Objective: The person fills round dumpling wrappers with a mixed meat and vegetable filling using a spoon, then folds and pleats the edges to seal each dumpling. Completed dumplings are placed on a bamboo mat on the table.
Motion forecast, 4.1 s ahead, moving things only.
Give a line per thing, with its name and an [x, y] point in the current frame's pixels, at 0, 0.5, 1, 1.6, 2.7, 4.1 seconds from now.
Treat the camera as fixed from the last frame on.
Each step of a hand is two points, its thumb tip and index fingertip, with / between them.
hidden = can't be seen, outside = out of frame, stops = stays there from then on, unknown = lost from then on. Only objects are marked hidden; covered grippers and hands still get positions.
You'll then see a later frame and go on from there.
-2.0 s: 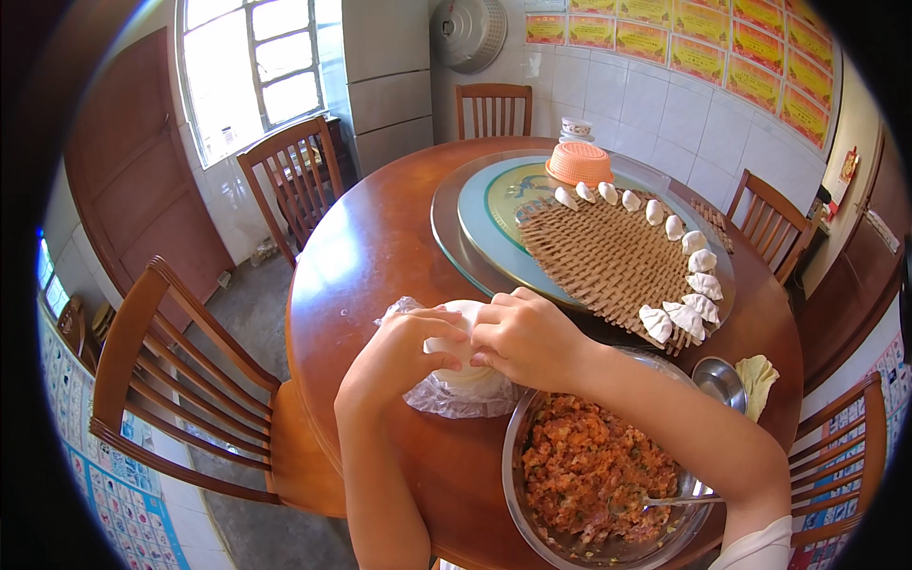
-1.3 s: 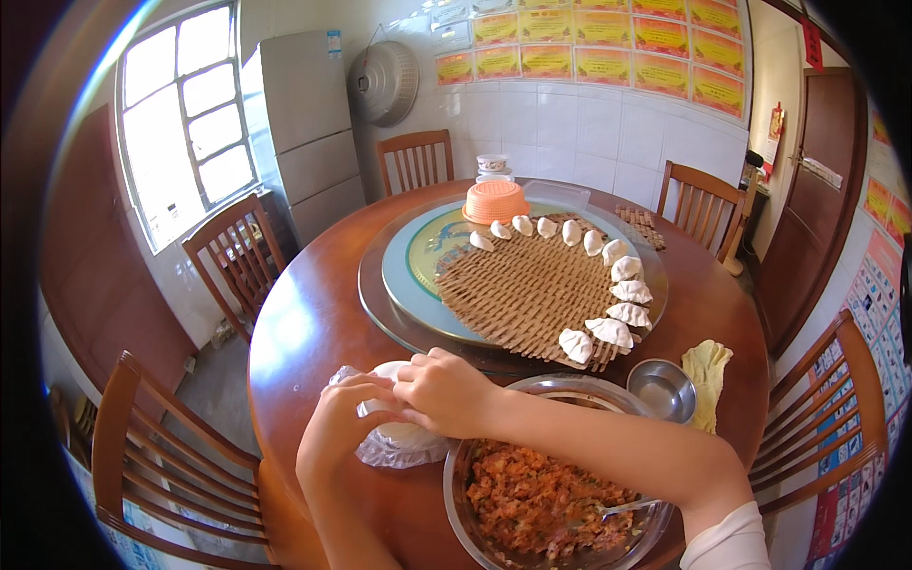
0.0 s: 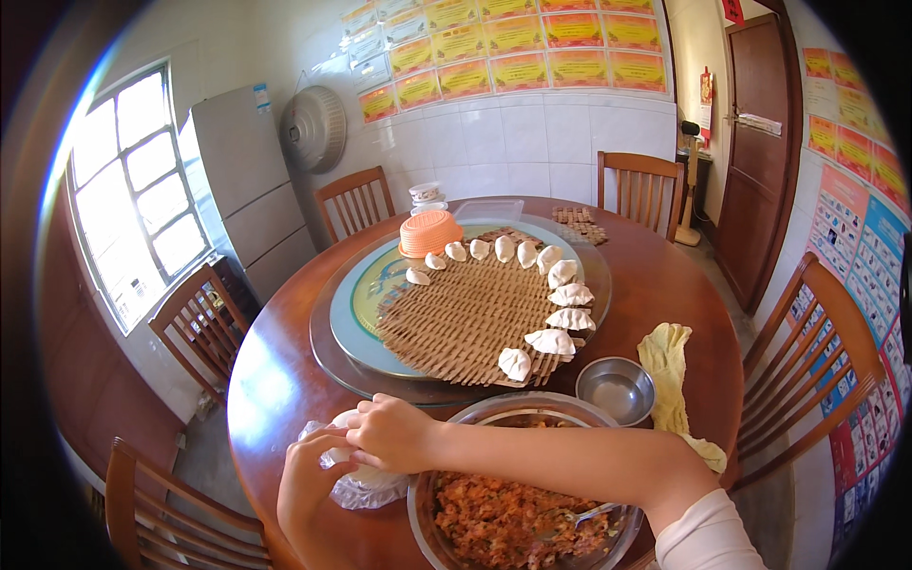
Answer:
round dumpling wrapper: [345, 427] [345, 426] [347, 426] [344, 426] [351, 428] [435, 464]
long metal spoon: [594, 512] [594, 512] [594, 512] [594, 512] hidden [610, 499]
left hand: [357, 470]/[350, 443] [356, 471]/[348, 445] [356, 472]/[348, 445] [353, 469]/[345, 453] [340, 423]/[338, 419] [410, 442]/[447, 420]
right hand: [355, 457]/[353, 439] [353, 458]/[354, 440] [351, 458]/[355, 440] [358, 462]/[356, 438] [355, 433]/[360, 421] [662, 484]/[655, 457]

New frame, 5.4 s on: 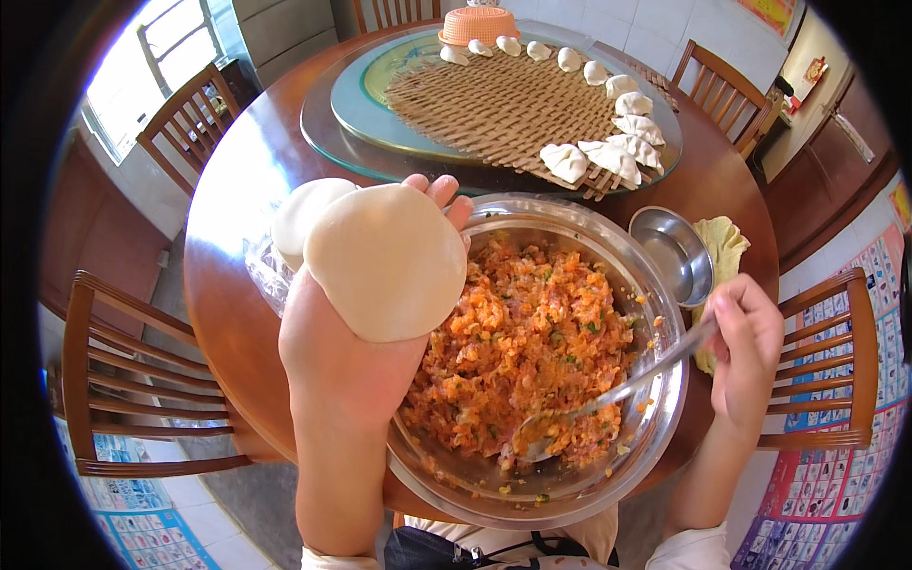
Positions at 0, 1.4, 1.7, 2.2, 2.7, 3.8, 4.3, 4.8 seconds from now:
round dumpling wrapper: [386, 261] [362, 256] [456, 318] [467, 314] [373, 274] [475, 324] [479, 329] [474, 333]
long metal spoon: [620, 392] [607, 333] [653, 289] [622, 361] [580, 416] [591, 400] [607, 458] [647, 391]
left hand: [331, 220]/[411, 187] [318, 212]/[367, 186] [420, 246]/[506, 224] [425, 251]/[508, 217] [325, 233]/[383, 178] [431, 257]/[513, 219] [434, 264]/[522, 228] [430, 266]/[518, 229]
right hand: [715, 296]/[702, 315] [746, 255]/[710, 274] [853, 288]/[810, 294] [772, 517]/[759, 490] [703, 469]/[663, 450] [785, 538]/[767, 504] [730, 569]/[757, 563] [788, 529]/[781, 494]

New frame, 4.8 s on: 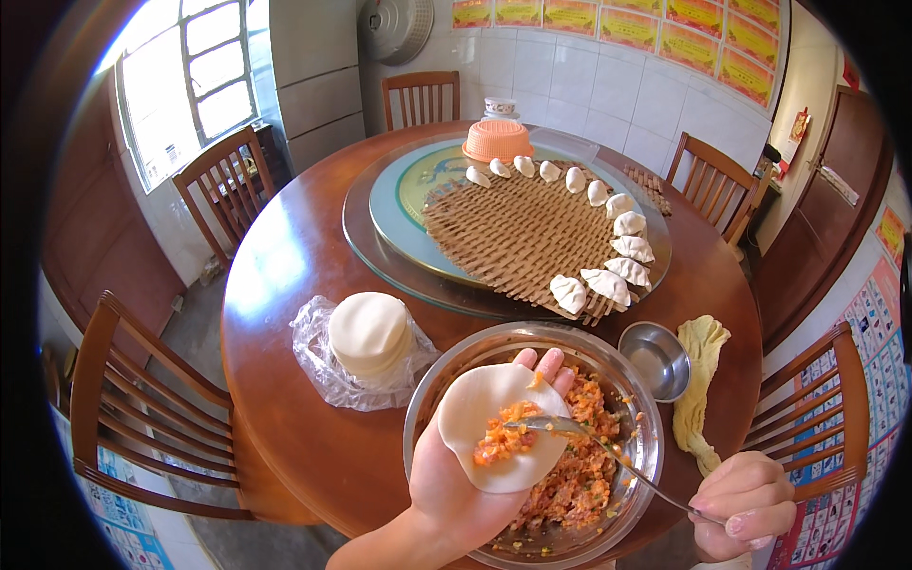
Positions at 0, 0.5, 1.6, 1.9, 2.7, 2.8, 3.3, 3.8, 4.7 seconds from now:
round dumpling wrapper: [502, 427] hidden [425, 385] [454, 402] [523, 437] [520, 436] [523, 437] [516, 435] [515, 435]
long metal spoon: [624, 465] [595, 487] [598, 468] [558, 514] [615, 472] [639, 460] [655, 464] [670, 461] [626, 476]
right hand: [727, 541]/[720, 520] [692, 500]/[672, 497] [700, 409]/[670, 428] [645, 496]/[620, 500] [713, 557]/[702, 546] [724, 568]/[733, 543] [753, 544]/[745, 522] [732, 568]/[745, 536] [698, 545]/[710, 526]

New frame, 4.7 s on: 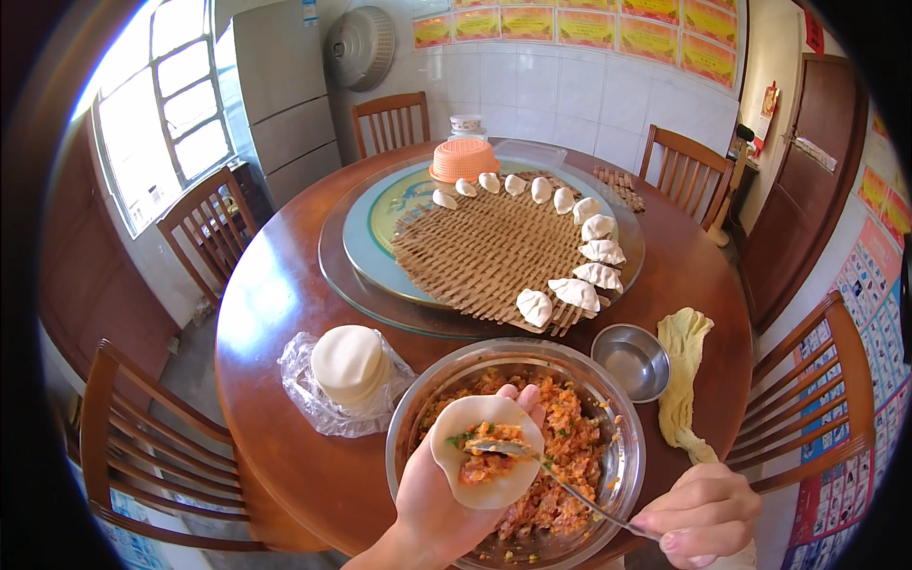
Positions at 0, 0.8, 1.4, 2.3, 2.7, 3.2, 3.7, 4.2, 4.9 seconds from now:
round dumpling wrapper: [487, 450] [414, 405] [522, 421] [511, 468] [548, 476] [563, 481] [565, 482] [567, 496] [589, 458]
long metal spoon: [567, 489] [596, 509] stops
left hand: [458, 410]/[515, 391] [388, 378]/[431, 356] [489, 373]/[554, 356] [482, 404]/[559, 393] [518, 427]/[602, 415] [522, 428]/[609, 423] [529, 427]/[612, 425] [532, 429]/[593, 442] [577, 463]/[585, 435]
right hand: [666, 550]/[678, 530] [703, 447]/[701, 424] [644, 482]/[640, 441] [607, 477]/[601, 470] [600, 484]/[598, 491] [617, 516]/[620, 509] [618, 495]/[623, 503] [593, 471]/[600, 459] [606, 451]/[623, 422]

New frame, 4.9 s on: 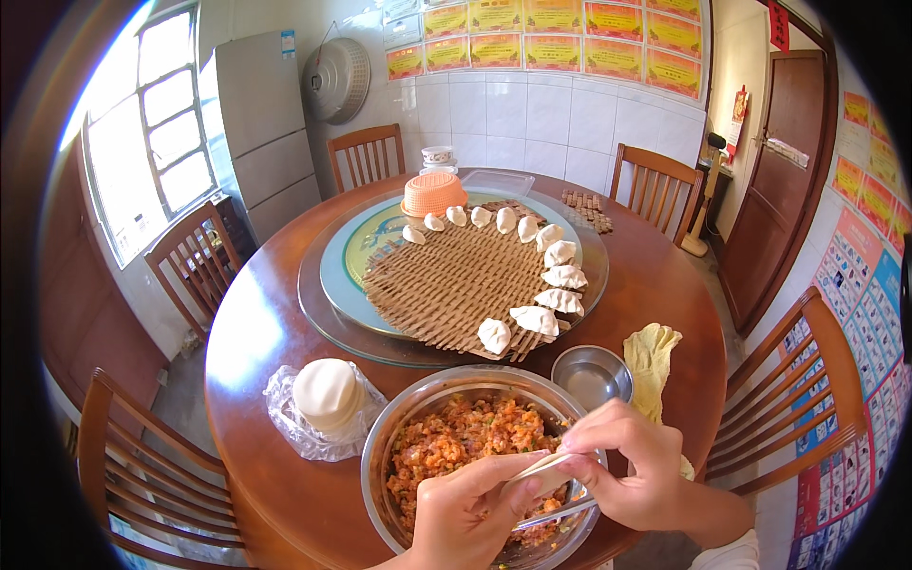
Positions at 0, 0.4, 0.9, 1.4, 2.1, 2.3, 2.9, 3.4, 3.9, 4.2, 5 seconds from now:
round dumpling wrapper: [539, 472] [529, 469] [541, 452] [542, 458] [527, 458] [519, 461] [519, 475] [506, 468] [516, 476] [521, 466] [520, 474]
left hand: [529, 477]/[536, 451] [527, 478]/[525, 447] [505, 464]/[512, 456] [491, 458]/[492, 440] [492, 460]/[490, 449] [486, 455]/[484, 440] [506, 461]/[497, 452] [498, 460]/[494, 445] [507, 465]/[498, 454] [524, 471]/[507, 458] [516, 471]/[506, 460]
right hand: [554, 465]/[565, 438] [535, 451]/[519, 435] [541, 446]/[525, 433] [524, 468]/[520, 448] [540, 461]/[530, 440] [539, 461]/[529, 441] [533, 479]/[524, 450] [540, 473]/[534, 455] [541, 473]/[545, 450] [537, 469]/[536, 452] [526, 465]/[537, 454]

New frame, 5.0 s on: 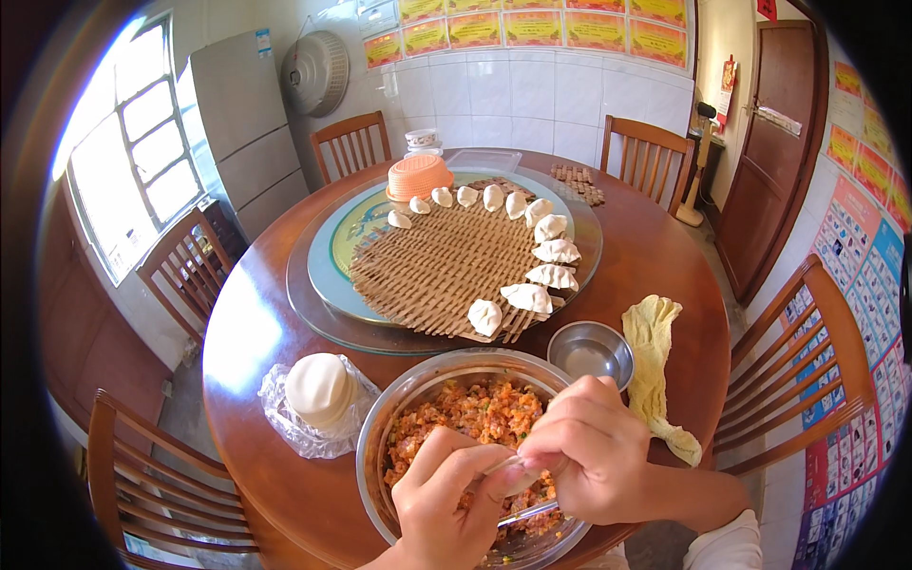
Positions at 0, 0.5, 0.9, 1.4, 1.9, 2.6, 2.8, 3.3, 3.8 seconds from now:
round dumpling wrapper: [516, 465] [527, 466] [534, 500] [533, 509] [532, 505] [520, 481] [520, 482] [527, 460] [529, 454]
left hand: [512, 461]/[500, 451] [528, 481]/[482, 453] [531, 516]/[500, 506] [540, 512]/[511, 506] [546, 513]/[513, 489] [500, 484]/[470, 475] [527, 494]/[495, 481] [508, 487]/[483, 477] [504, 489]/[473, 476]
right hand: [522, 455]/[532, 443] [519, 493]/[489, 442] [519, 538]/[496, 518] [511, 544]/[492, 522] [509, 534]/[494, 517] [514, 502]/[486, 486] [512, 503]/[481, 482] [524, 482]/[490, 459] [524, 472]/[493, 438]

